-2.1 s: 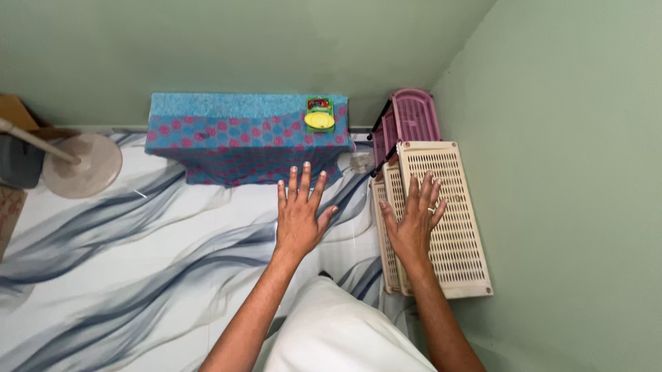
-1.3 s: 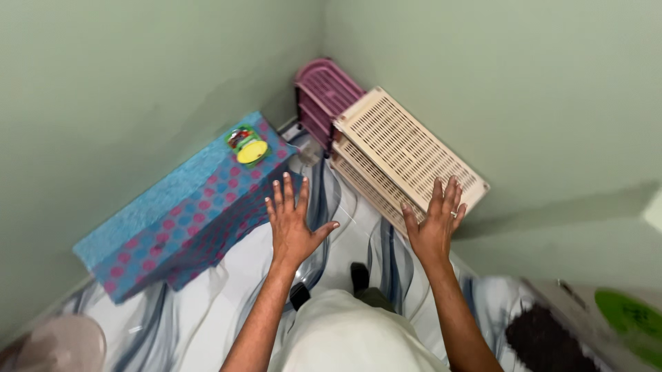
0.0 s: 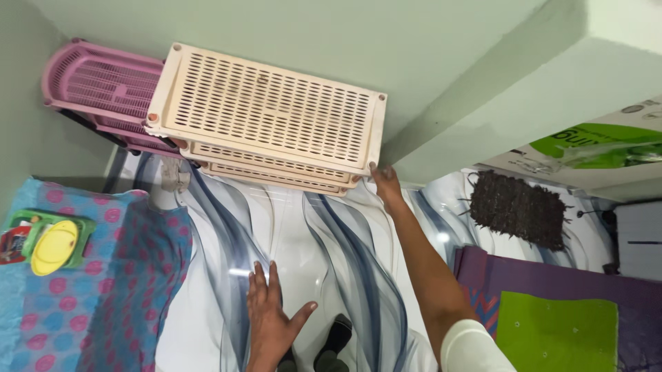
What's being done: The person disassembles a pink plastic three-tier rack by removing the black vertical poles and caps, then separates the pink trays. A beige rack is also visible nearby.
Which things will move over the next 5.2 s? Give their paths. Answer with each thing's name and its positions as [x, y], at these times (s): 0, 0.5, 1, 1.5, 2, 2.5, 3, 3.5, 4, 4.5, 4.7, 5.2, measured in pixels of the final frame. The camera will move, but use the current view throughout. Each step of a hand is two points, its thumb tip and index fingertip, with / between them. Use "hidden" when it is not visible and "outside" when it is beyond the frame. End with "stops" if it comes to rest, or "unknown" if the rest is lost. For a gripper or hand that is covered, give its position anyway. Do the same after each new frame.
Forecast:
beige three-tier plastic rack: [269, 114] [279, 114] [286, 174] [304, 225] [318, 313] outside outside hidden outside outside outside outside
left hand: [315, 305]/[269, 265] [294, 290]/[256, 260] [298, 259]/[287, 256] [297, 301]/[287, 284] [278, 330]/[273, 313] outside/[286, 347] outside outside outside outside outside outside
right hand: [372, 167]/[388, 166] [365, 185]/[364, 189] [373, 260]/[387, 258] [374, 303]/[364, 306] [381, 312]/[382, 307] outside outside outside outside outside outside outside

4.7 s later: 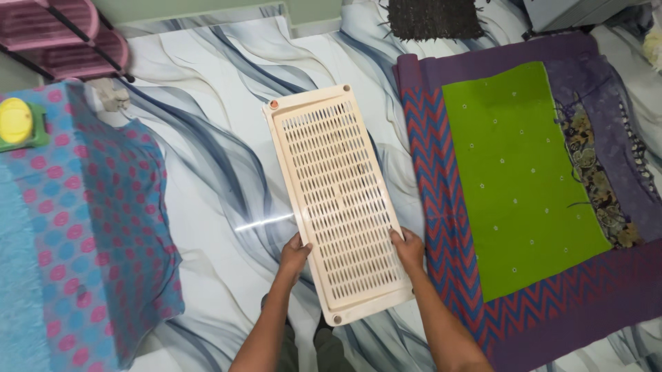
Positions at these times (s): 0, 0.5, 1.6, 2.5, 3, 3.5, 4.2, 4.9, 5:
beige three-tier plastic rack: [339, 202] [351, 193] [359, 166] stops
left hand: [311, 244]/[309, 229] [332, 235]/[327, 220] [305, 264]/[323, 267] [156, 218]/[215, 213] [20, 161]/[93, 137] outside outside outside outside
right hand: [392, 231]/[395, 228] [402, 224]/[409, 208] [371, 287]/[377, 275] [136, 296]/[150, 232] [223, 142]/[232, 111] [145, 59]/[146, 42] outside outside outside

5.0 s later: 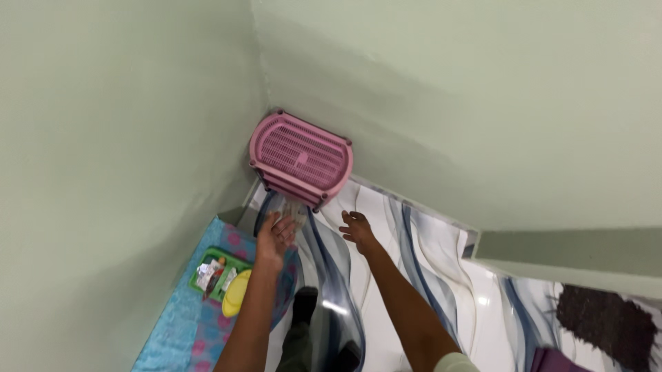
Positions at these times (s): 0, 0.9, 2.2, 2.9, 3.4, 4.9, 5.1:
pink three-tier rack with black poles: [300, 160] [380, 248] outside outside outside outside outside
left hand: [270, 214]/[281, 213] [318, 261]/[324, 260] outside outside outside outside outside
right hand: [342, 212]/[350, 213] [393, 269]/[390, 270] outside outside outside outside outside

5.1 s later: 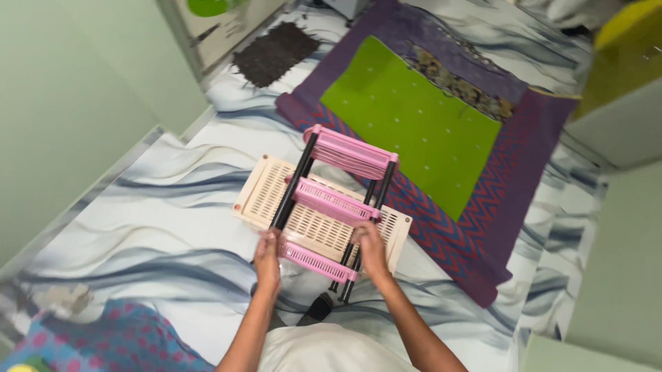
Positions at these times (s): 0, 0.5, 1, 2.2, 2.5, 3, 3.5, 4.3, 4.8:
pink three-tier rack with black poles: [333, 204] [330, 204] [330, 204] [330, 204] [330, 204] [319, 202] [315, 207] [303, 242] [204, 322]
short black plastic foot cap: [346, 292] [341, 286] [341, 286] [341, 286] [341, 286] [324, 282] [321, 291] [332, 333] [316, 344]
left hand: [273, 235]/[277, 229] [290, 267]/[297, 252] [311, 283]/[317, 265] [310, 333]/[284, 328] [312, 291]/[281, 291] [301, 254]/[285, 262] [309, 258]/[285, 273] [314, 306]/[306, 306] [276, 344]/[274, 338]
right hand: [357, 237]/[352, 229] [299, 267]/[297, 249] [329, 277]/[319, 266] [365, 298]/[357, 310] [372, 266]/[363, 271] [374, 244]/[368, 243] [386, 239]/[379, 238] [343, 259]/[344, 242] [320, 356]/[312, 312]

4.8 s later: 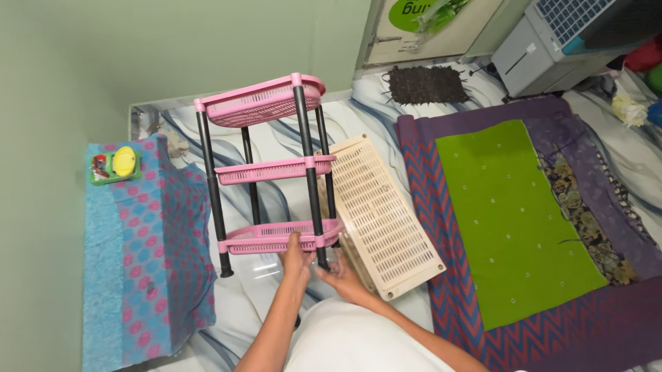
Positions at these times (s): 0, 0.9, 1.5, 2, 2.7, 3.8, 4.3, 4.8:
beige three-tier plastic rack: [381, 217] [381, 217] [381, 217] [381, 217] [381, 217] [381, 217] [381, 217] [367, 187]
pink three-tier rack with black poles: [274, 170] [225, 150] [239, 158] [229, 145] [248, 162] [267, 161] stops
short black plastic foot cap: [323, 258] [271, 237] [296, 225] [287, 207] [294, 206] [292, 194] stops
left hand: [298, 232]/[298, 231] [258, 212]/[260, 214] [245, 222]/[249, 225] [205, 203]/[201, 204] [229, 205]/[225, 205] [253, 182]/[237, 172] [270, 193]/[269, 179] [273, 186]/[274, 186]
right hand: [317, 271]/[335, 244] [265, 211]/[283, 210] [285, 204]/[288, 206] [278, 192]/[283, 196] [288, 198]/[292, 202] [289, 185]/[298, 186] [291, 180]/[299, 173] [325, 196]/[336, 179]

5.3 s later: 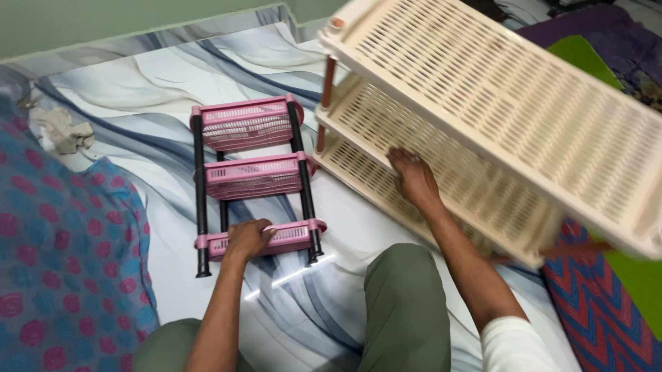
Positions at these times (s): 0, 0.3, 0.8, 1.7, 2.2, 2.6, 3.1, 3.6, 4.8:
beige three-tier plastic rack: [471, 139] [442, 96] [432, 83] [372, 50] [334, 60] stops
pink three-tier rack with black poles: [255, 178] [236, 186] [232, 201] [217, 223] [219, 206] [209, 192] [205, 195] [205, 198] [198, 190]
short black plastic foot cap: [316, 246] [303, 250] [296, 270] [295, 287] [307, 237] [304, 199] [306, 196] [304, 197] [346, 190]
left hand: [276, 230]/[270, 226] [259, 239]/[253, 234] [257, 265]/[242, 269] [254, 286]/[250, 277] [272, 235]/[267, 236] [269, 202]/[263, 199] [269, 201]/[265, 198] [269, 203]/[267, 200] [256, 191]/[263, 186]
right hand: [401, 177]/[390, 154] [389, 130]/[379, 116] [383, 133]/[365, 117] [305, 114]/[338, 96] [308, 122]/[309, 108] [313, 190]/[314, 219] [303, 204]/[315, 208] [303, 203]/[311, 212] [346, 196]/[352, 192]

